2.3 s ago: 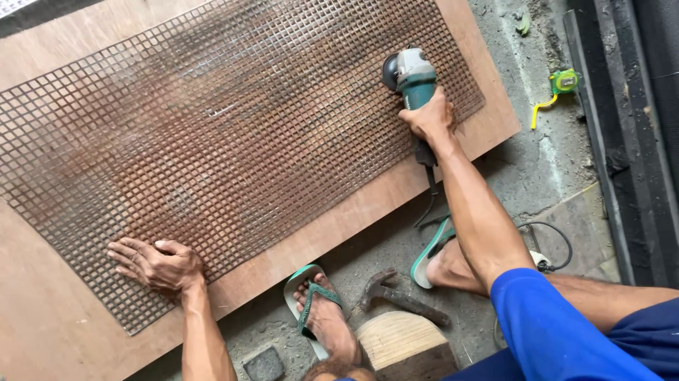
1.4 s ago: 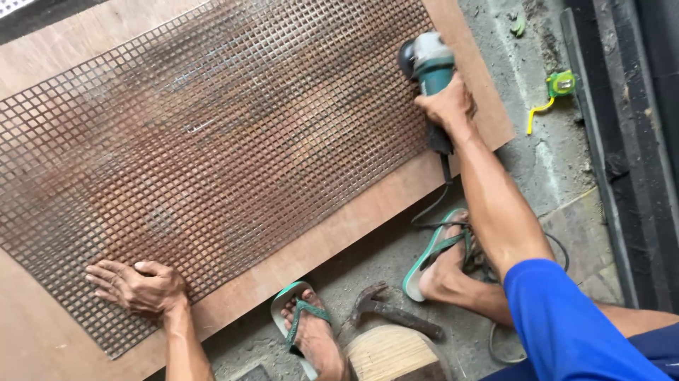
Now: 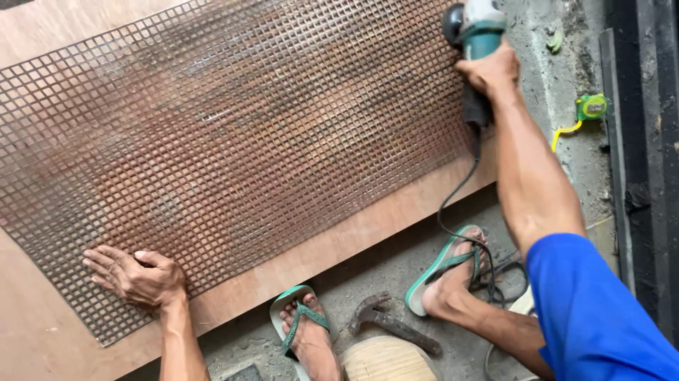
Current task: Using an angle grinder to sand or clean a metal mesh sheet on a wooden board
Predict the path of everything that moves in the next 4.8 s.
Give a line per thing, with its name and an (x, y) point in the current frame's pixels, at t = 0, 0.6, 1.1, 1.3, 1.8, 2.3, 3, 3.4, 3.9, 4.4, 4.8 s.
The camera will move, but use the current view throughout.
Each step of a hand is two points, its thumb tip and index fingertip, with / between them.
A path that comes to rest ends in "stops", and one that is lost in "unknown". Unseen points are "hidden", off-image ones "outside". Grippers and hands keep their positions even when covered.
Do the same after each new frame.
teal and silver angle grinder: (483, 42) (290, 150) (427, 113) (473, 99) (430, 142) (395, 164) (502, 125) (409, 150) (449, 144) (479, 147) (449, 160)
right hand: (463, 68)/(492, 43) (293, 160)/(329, 145) (412, 140)/(441, 119) (451, 119)/(482, 101) (416, 166)/(447, 151) (392, 186)/(414, 165) (481, 143)/(510, 129) (406, 173)/(428, 151) (435, 166)/(462, 146) (463, 170)/(493, 151) (439, 182)/(464, 158)

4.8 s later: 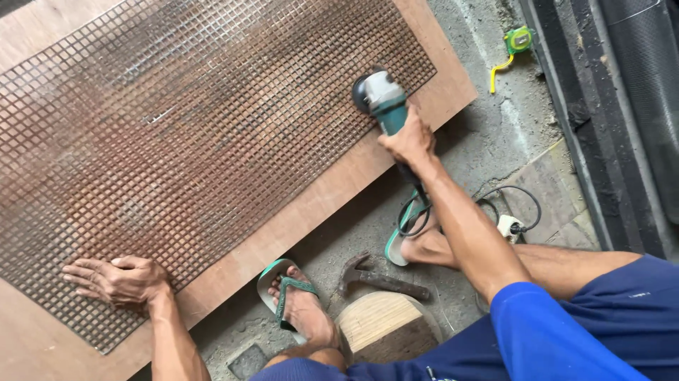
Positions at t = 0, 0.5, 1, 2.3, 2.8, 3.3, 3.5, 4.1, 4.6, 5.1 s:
teal and silver angle grinder: (392, 113) (330, 165) (432, 91) (402, 120) (433, 96) (383, 135) (336, 167) (443, 93) (410, 58) (427, 95)
left hand: (116, 261)/(71, 261) (129, 261)/(77, 260) (120, 260)/(71, 260) (107, 265)/(60, 263) (110, 259)/(63, 259) (112, 259)/(66, 259) (113, 255)/(70, 254) (104, 253)/(61, 252) (119, 252)/(78, 252) (129, 258)/(77, 255)
right hand: (386, 136)/(405, 108) (337, 181)/(346, 158) (418, 113)/(443, 90) (391, 142)/(412, 122) (418, 118)/(442, 102) (367, 150)/(400, 124) (342, 186)/(353, 163) (427, 114)/(452, 98) (397, 82)/(423, 60) (414, 119)/(440, 101)

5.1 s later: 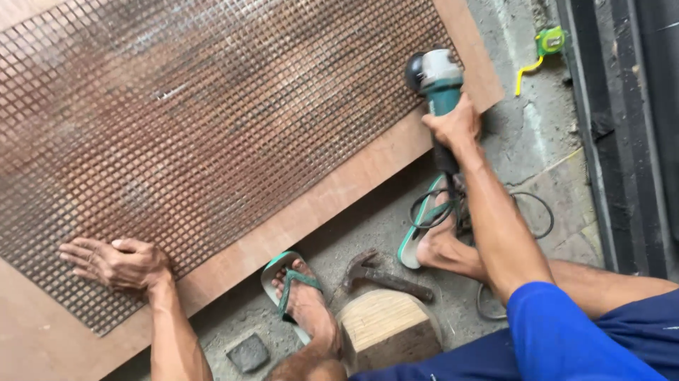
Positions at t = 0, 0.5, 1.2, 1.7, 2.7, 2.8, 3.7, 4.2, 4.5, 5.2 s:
teal and silver angle grinder: (443, 94) (346, 159) (423, 120) (430, 110) outside outside outside outside outside outside
left hand: (123, 244)/(69, 239) (120, 246)/(67, 243) (115, 246)/(69, 242) (113, 244)/(64, 240) (120, 242)/(69, 235) (121, 241)/(71, 234) (117, 246)/(64, 238) (112, 246)/(58, 239) (110, 248)/(55, 242) (103, 246)/(62, 243)
right hand: (428, 118)/(456, 101) (350, 177)/(359, 156) (412, 142)/(434, 122) (417, 133)/(439, 116) (402, 13)/outside (411, 10)/outside (240, 6)/outside outside outside (204, 23)/outside

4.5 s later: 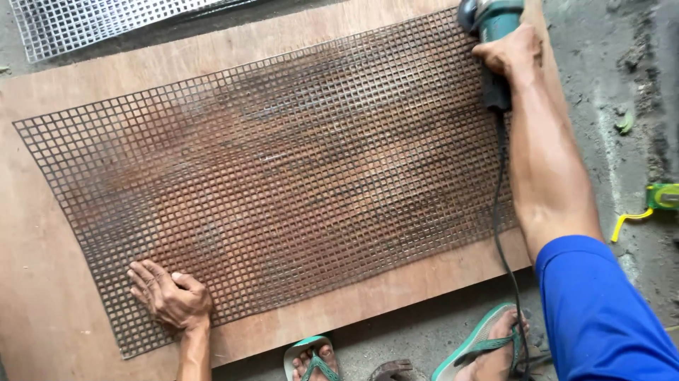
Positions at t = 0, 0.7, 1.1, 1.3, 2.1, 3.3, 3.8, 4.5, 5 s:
teal and silver angle grinder: (499, 23) (338, 80) (228, 112) (265, 110) (388, 155) (444, 209) (448, 205) (480, 234) (346, 270)
left hand: (180, 276)/(143, 259) (175, 273)/(147, 260) (176, 274)/(141, 259) (173, 274)/(136, 259) (176, 269)/(141, 255) (180, 270)/(145, 254) (180, 272)/(146, 256) (178, 273)/(143, 259) (168, 293)/(147, 268)
right hand: (478, 50)/(516, 28) (326, 109)/(358, 75) (239, 142)/(252, 111) (269, 137)/(290, 106) (378, 183)/(407, 159) (433, 234)/(461, 215) (437, 229)/(465, 211) (462, 255)/(493, 244) (342, 293)/(364, 265)

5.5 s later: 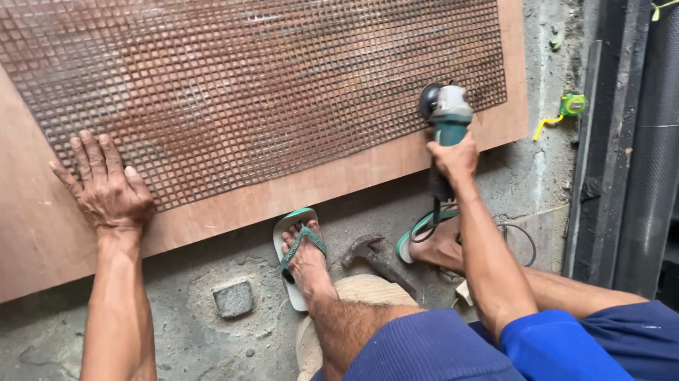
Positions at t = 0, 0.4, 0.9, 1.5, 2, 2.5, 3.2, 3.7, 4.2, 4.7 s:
teal and silver angle grinder: (451, 128) (372, 143) (391, 158) (313, 179) (366, 166) (300, 159) (308, 140) (342, 85) (351, 122) (319, 109)
left hand: (129, 170)/(104, 133) (124, 175)/(89, 141) (123, 173)/(87, 139) (124, 171)/(87, 136) (123, 168)/(88, 135) (121, 172)/(89, 140) stops
right hand: (433, 145)/(456, 136) (366, 164)/(383, 146) (378, 177)/(397, 159) (319, 198)/(331, 175) (358, 188)/(377, 168) (307, 181)/(319, 155) (310, 165)/(322, 140) (338, 112)/(354, 81) (341, 147)/(364, 123) (320, 137)/(333, 108)

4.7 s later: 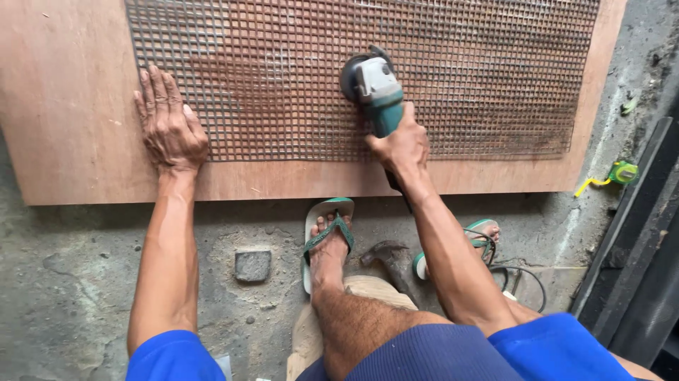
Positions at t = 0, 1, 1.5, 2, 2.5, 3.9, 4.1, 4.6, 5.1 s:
teal and silver angle grinder: (385, 109) (399, 125) (414, 98) (427, 44) (400, 30) (453, 72) (400, 52) (391, 129) (382, 107)
right hand: (376, 137)/(399, 112) (389, 149)/(413, 128) (400, 122)/(428, 101) (415, 75)/(441, 51) (389, 63)/(416, 36) (432, 94)/(461, 77) (385, 81)/(414, 60) (375, 151)/(401, 134) (371, 129)/(397, 110)

